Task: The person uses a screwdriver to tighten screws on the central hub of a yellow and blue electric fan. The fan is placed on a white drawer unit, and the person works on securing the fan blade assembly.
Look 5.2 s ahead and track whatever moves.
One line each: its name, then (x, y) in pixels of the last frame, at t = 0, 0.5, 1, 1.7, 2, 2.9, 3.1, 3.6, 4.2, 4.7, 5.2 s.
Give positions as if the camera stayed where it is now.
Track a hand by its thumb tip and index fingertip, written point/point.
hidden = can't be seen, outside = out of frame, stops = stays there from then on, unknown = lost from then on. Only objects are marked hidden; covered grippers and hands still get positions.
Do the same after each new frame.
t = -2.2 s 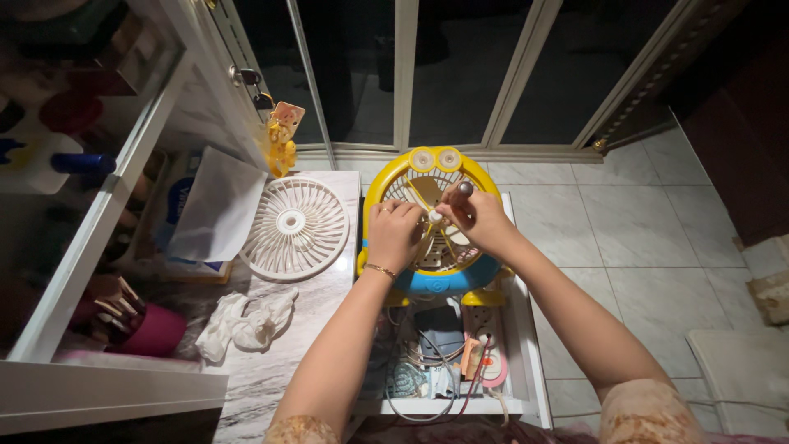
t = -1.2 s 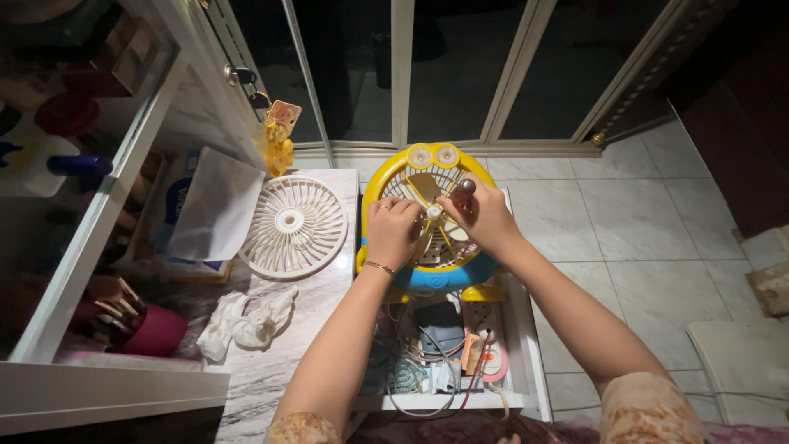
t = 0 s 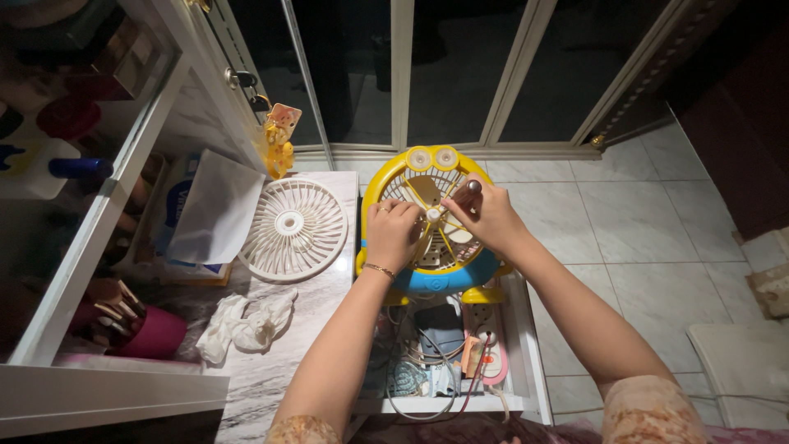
brown-handled screwdriver: (467, 196) (460, 201) (485, 186) (466, 199) (463, 201) (483, 183) (474, 190) (470, 192) (462, 189) (466, 187) (480, 186)
right hand: (443, 205)/(458, 199) (432, 201)/(460, 197) (472, 191)/(484, 176) (449, 210)/(455, 201) (447, 209)/(456, 201) (464, 187)/(481, 171) (457, 199)/(471, 187) (453, 201)/(466, 187) (441, 194)/(464, 181) (440, 191)/(459, 195) (471, 196)/(475, 185)

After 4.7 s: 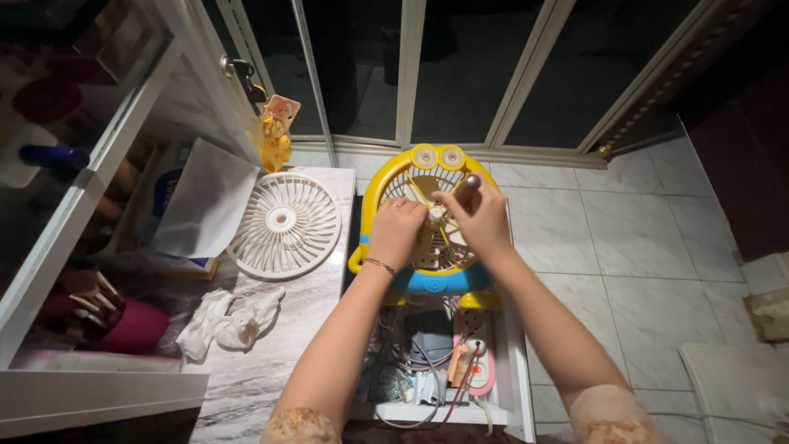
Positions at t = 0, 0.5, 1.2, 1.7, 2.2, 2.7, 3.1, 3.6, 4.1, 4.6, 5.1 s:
right hand: (437, 194)/(457, 199) (469, 200)/(474, 189) (453, 202)/(460, 190) (444, 207)/(457, 186) (439, 201)/(461, 191) (438, 193)/(461, 190) (459, 200)/(466, 170) (465, 206)/(459, 183) (465, 202)/(461, 189) (455, 199)/(469, 184) (451, 207)/(465, 188)

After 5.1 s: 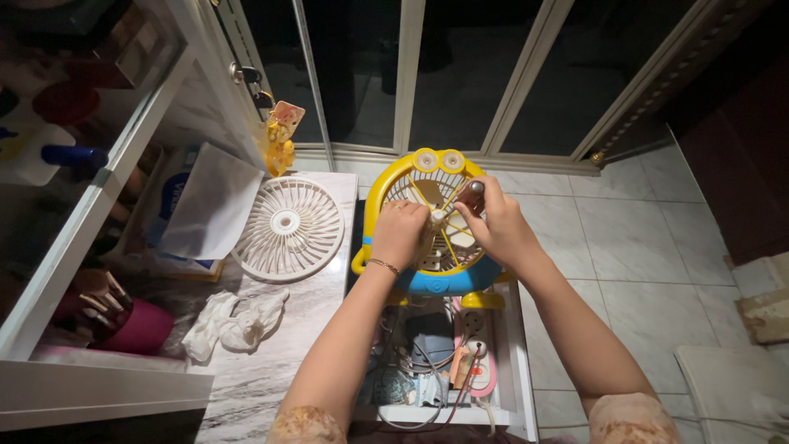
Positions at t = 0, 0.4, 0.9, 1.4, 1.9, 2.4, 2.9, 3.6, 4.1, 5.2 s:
right hand: (457, 209)/(471, 190) (453, 209)/(467, 190) (448, 201)/(472, 192) (466, 202)/(473, 175) (473, 214)/(456, 180) (450, 209)/(461, 191) (461, 207)/(474, 178) (463, 210)/(468, 167) (460, 209)/(468, 190) (439, 208)/(462, 197)

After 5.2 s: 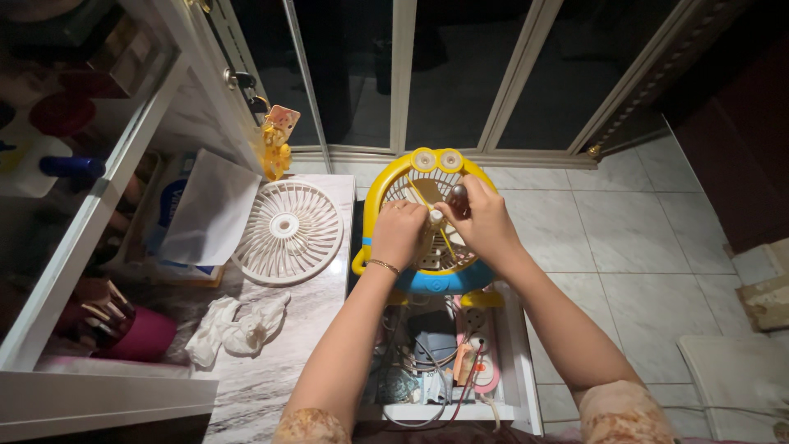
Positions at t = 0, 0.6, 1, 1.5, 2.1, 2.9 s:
right hand: (436, 207)/(458, 196) (444, 202)/(457, 190) (454, 206)/(464, 192) (448, 210)/(459, 199) (449, 215)/(455, 202) (443, 206)/(457, 204)

